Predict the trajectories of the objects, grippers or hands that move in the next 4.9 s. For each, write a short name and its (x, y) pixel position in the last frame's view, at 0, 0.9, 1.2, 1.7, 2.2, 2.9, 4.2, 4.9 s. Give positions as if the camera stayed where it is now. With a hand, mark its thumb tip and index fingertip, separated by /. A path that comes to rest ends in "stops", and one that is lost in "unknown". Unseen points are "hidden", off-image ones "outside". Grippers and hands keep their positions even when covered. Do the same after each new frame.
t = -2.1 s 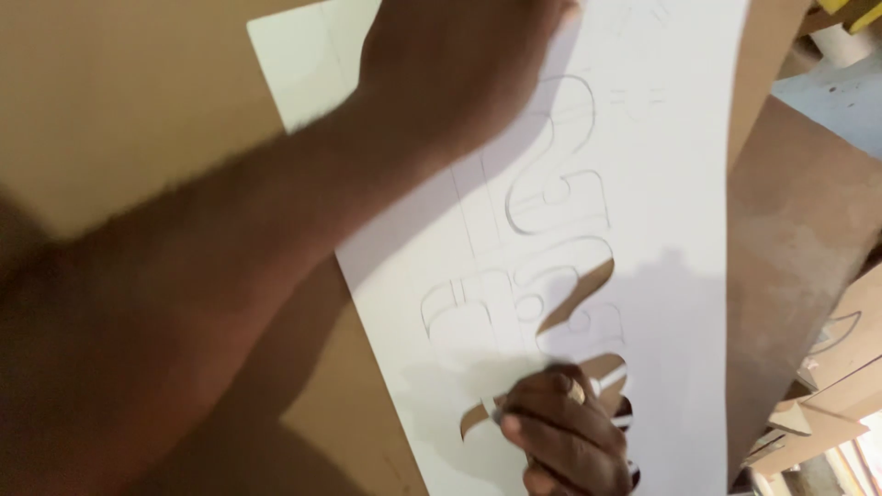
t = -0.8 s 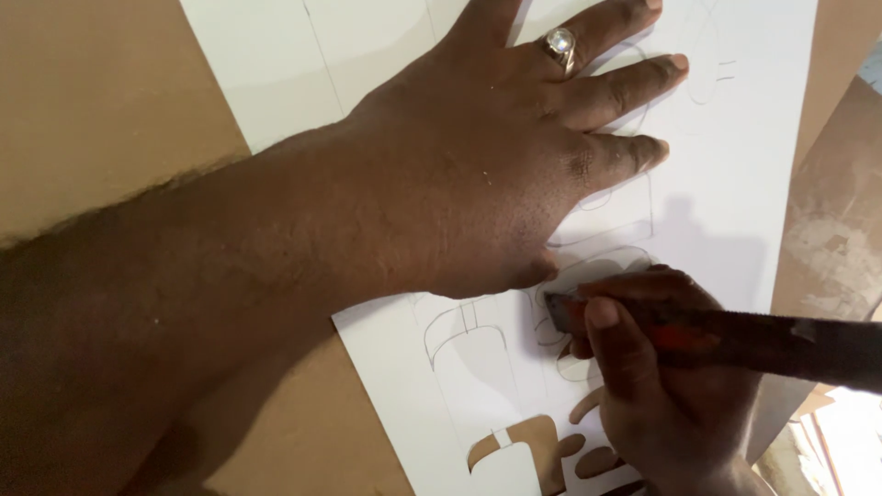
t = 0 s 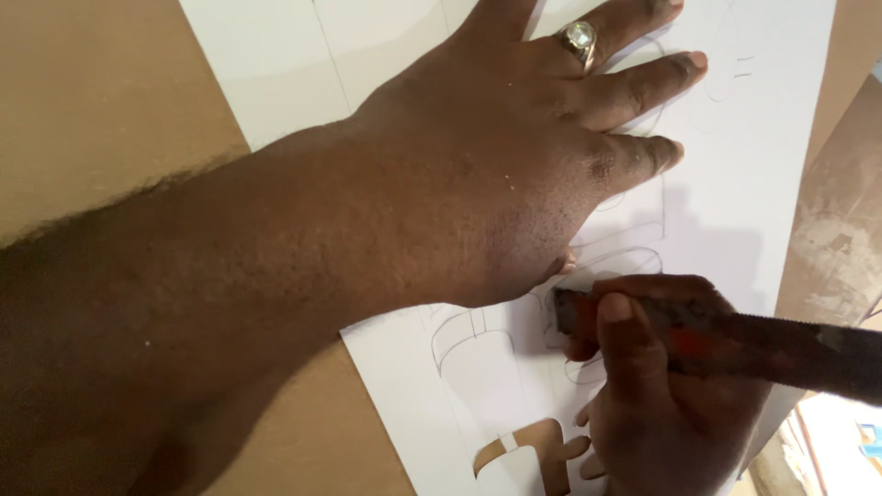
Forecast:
flat metal cutting blade with orange marks: (737, 344) (733, 334) (735, 333) (726, 324) (726, 321) (718, 322) (722, 314) (740, 322)
left hand: (562, 251)/(662, 147) (579, 207)/(660, 153) (589, 203)/(661, 152) (585, 195)/(670, 151) (591, 202)/(665, 156) (563, 217)/(672, 136) (529, 212)/(643, 145) (523, 257)/(633, 160)
right hand: (612, 300)/(609, 296) (627, 297)/(624, 290) (627, 295)/(622, 291) (628, 290)/(618, 291) (619, 287)/(614, 291) (601, 287)/(596, 291) (573, 309)/(557, 295) (588, 332)/(573, 315)

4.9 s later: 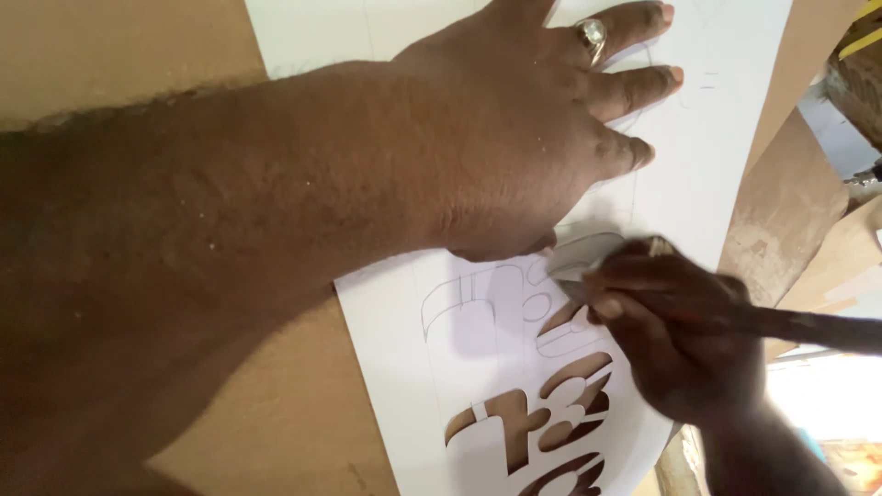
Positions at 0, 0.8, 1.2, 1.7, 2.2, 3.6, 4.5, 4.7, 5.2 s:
flat metal cutting blade with orange marks: (730, 316) (735, 359) (727, 352) (729, 329) (732, 378) (829, 400) (827, 360) (835, 363) (723, 402)
small curved white paper cutout: hidden hidden hidden hidden (606, 233) (770, 217) (701, 318) (687, 339) hidden
left hand: (528, 236)/(647, 150) (524, 263)/(650, 150) (527, 264)/(658, 150) (525, 254)/(651, 146) (543, 282)/(643, 211) (702, 194)/(736, 156) (680, 258)/(705, 241) (610, 326)/(646, 293) (591, 348)/(650, 262)
right hand: (582, 316)/(570, 298) (604, 303)/(593, 297) (599, 301)/(587, 300) (588, 290)/(572, 295) (604, 303)/(592, 282) (779, 308)/(767, 274) (790, 274)/(775, 240) (807, 278)/(777, 242) (645, 323)/(641, 295)

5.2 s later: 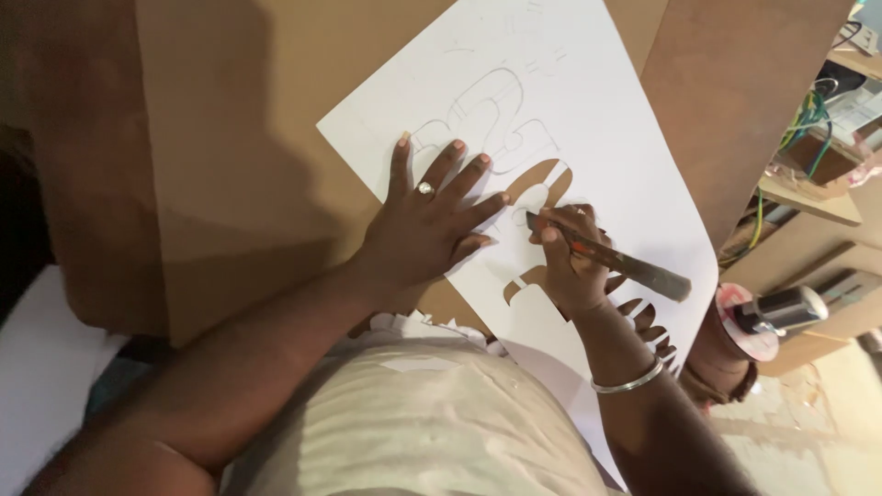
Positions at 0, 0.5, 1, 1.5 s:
flat metal cutting blade with orange marks: (609, 256) (607, 224) (603, 207) (603, 209)
right hand: (545, 227)/(542, 214) (540, 200)/(542, 194) (536, 192)/(535, 192) (535, 194)/(533, 195)

